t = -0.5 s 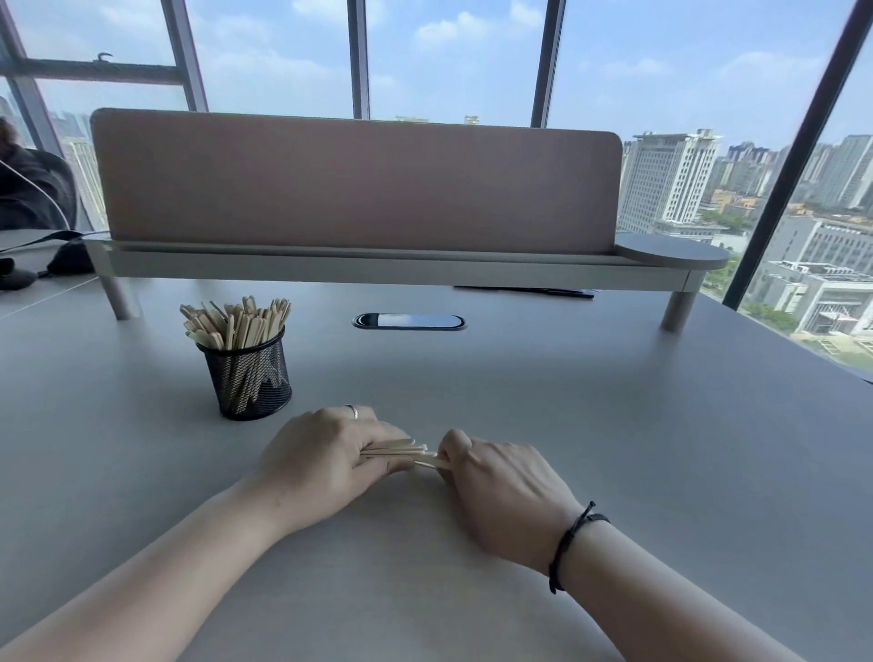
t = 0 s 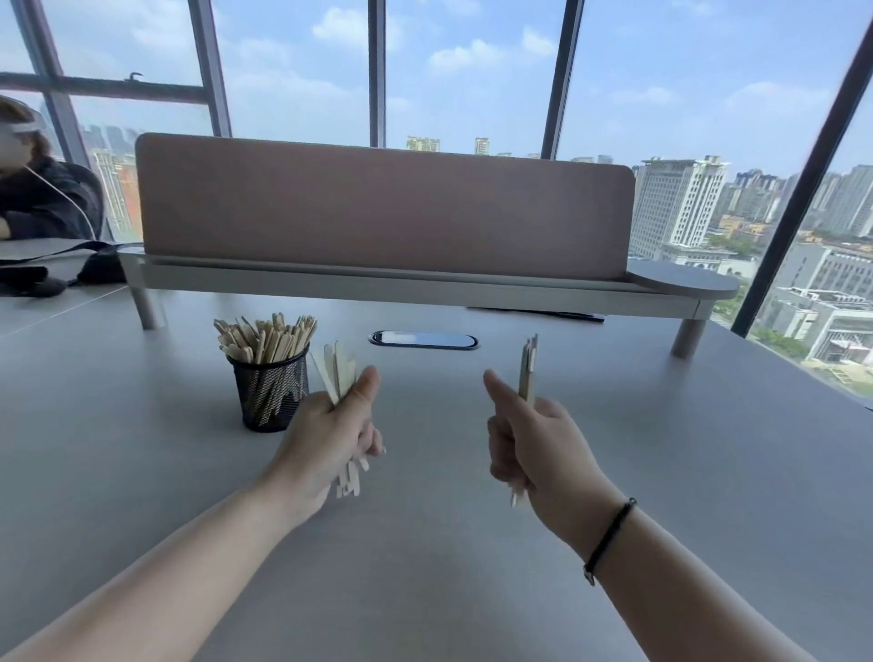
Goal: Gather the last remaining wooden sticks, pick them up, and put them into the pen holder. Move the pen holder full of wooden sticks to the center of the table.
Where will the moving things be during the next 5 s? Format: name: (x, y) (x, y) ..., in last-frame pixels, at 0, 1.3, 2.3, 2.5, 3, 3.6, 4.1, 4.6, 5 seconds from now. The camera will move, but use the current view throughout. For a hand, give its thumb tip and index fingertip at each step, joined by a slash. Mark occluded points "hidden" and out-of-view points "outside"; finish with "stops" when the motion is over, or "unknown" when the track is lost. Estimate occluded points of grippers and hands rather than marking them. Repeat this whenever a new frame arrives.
black mesh pen holder with sticks: (271, 389) (271, 389) (271, 389) (278, 393) (343, 413) (357, 424) (360, 432) (391, 447) (399, 431)
thick bunch of wooden sticks: (342, 416) (238, 322) hidden hidden hidden hidden hidden hidden hidden
thin bunch of wooden sticks: (524, 410) (288, 323) hidden hidden hidden hidden hidden hidden hidden
left hand: (381, 365)/(351, 437) (208, 216)/(228, 292) (251, 265)/(285, 284) (238, 258)/(293, 274) (335, 292)/(372, 321) (337, 314)/(368, 335) (346, 392)/(368, 357) (409, 444)/(342, 353) (391, 464)/(370, 396)
right hand: (483, 378)/(529, 434) (328, 217)/(337, 266) (288, 304)/(277, 295) (291, 305)/(279, 310) (357, 312)/(350, 304) (357, 324)/(354, 296) (376, 349)/(380, 297) (349, 430)/(384, 389) (394, 413)/(407, 381)

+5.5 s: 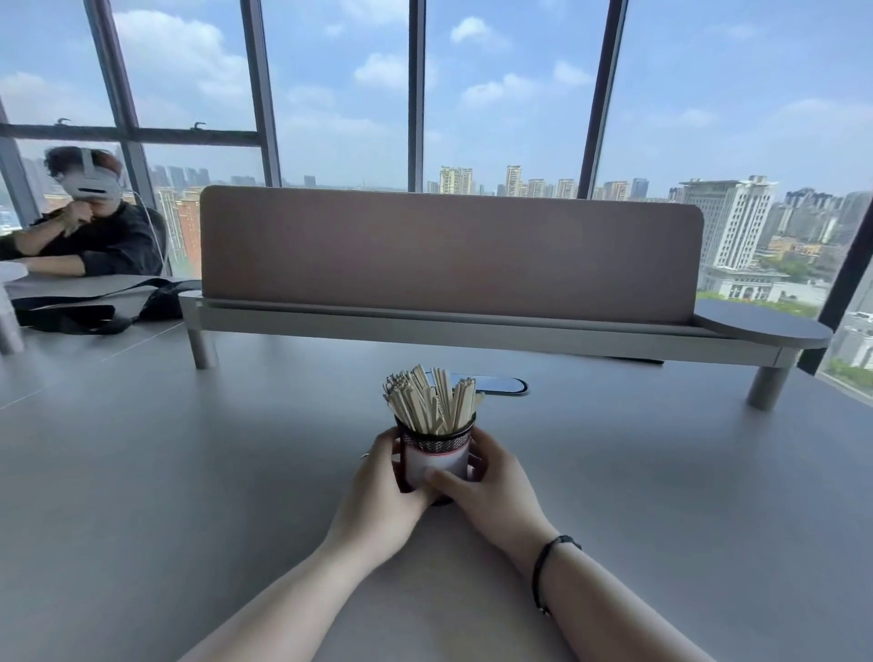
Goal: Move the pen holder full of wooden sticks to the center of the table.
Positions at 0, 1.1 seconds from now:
black mesh pen holder with sticks: (435, 460) (402, 379)
left hand: (450, 481)/(424, 434) (394, 389)/(391, 393)
right hand: (429, 479)/(438, 433) (400, 385)/(407, 371)

